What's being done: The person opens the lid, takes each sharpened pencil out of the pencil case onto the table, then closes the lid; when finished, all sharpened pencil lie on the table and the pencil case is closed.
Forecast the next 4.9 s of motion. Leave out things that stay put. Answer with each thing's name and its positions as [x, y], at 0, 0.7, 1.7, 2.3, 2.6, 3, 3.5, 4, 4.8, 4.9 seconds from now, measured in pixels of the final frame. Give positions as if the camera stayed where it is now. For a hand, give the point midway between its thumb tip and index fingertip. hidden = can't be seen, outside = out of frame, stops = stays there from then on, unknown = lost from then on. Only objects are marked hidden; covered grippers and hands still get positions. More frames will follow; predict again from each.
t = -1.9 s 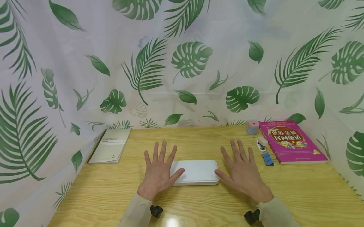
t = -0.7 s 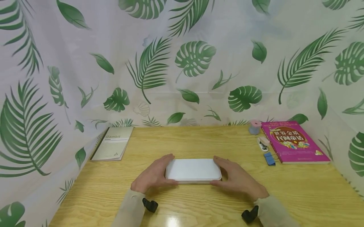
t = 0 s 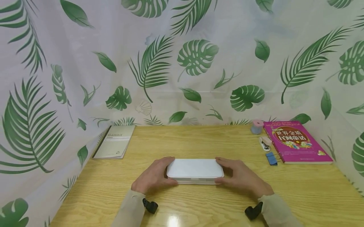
white plastic pencil case: [195, 171] [195, 171] [196, 165] [196, 163] stops
right hand: [218, 164] [220, 159] [222, 143] [221, 142] [220, 143] [219, 143] [217, 143] [219, 142] [216, 159] [216, 159]

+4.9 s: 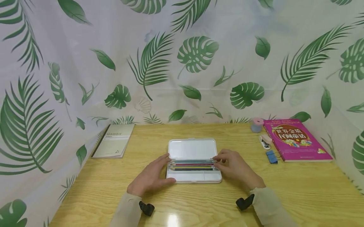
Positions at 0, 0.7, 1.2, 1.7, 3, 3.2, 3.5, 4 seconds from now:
red pencil: [193, 165] [193, 165] [192, 164] [193, 163] [216, 155] [231, 152] [251, 155] [259, 159]
right hand: [216, 158] [214, 160] [213, 160] [214, 161] [236, 156] [249, 157] [264, 160] [272, 162]

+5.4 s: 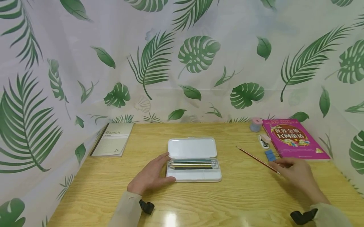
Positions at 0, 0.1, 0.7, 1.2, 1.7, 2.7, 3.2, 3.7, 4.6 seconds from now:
teal blue pencil: hidden hidden hidden hidden hidden [199, 168] [200, 168] [202, 167] [233, 167]
right hand: [268, 159] [262, 158] [225, 153] [213, 157] [214, 158] [213, 163] [214, 162] [216, 161] [240, 161]

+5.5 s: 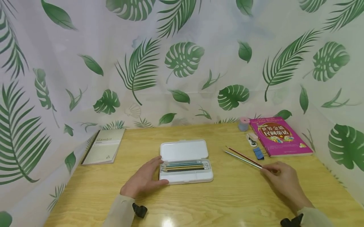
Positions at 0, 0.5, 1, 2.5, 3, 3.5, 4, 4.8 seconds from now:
right hand: [259, 163] [261, 168] [262, 169] [228, 158] [206, 159] [203, 161] stops

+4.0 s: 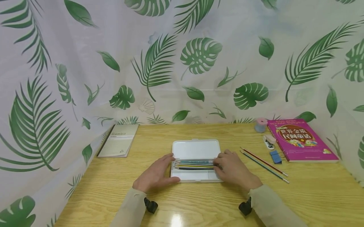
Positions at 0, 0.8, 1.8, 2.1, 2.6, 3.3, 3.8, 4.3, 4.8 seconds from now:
teal blue pencil: [196, 163] [196, 163] [210, 163] [222, 163] [247, 164] [261, 169] [261, 170] [265, 172] [265, 172]
right hand: [216, 162] [217, 162] [230, 163] [241, 164] [265, 168] [278, 178] [278, 179] [270, 171] [237, 161]

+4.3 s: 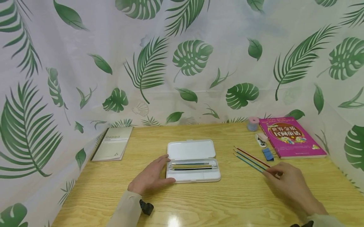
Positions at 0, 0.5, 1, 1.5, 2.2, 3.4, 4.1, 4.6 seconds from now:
right hand: [262, 168] [231, 159] [211, 159] [209, 161] [211, 163] [213, 164] [213, 162] [218, 162]

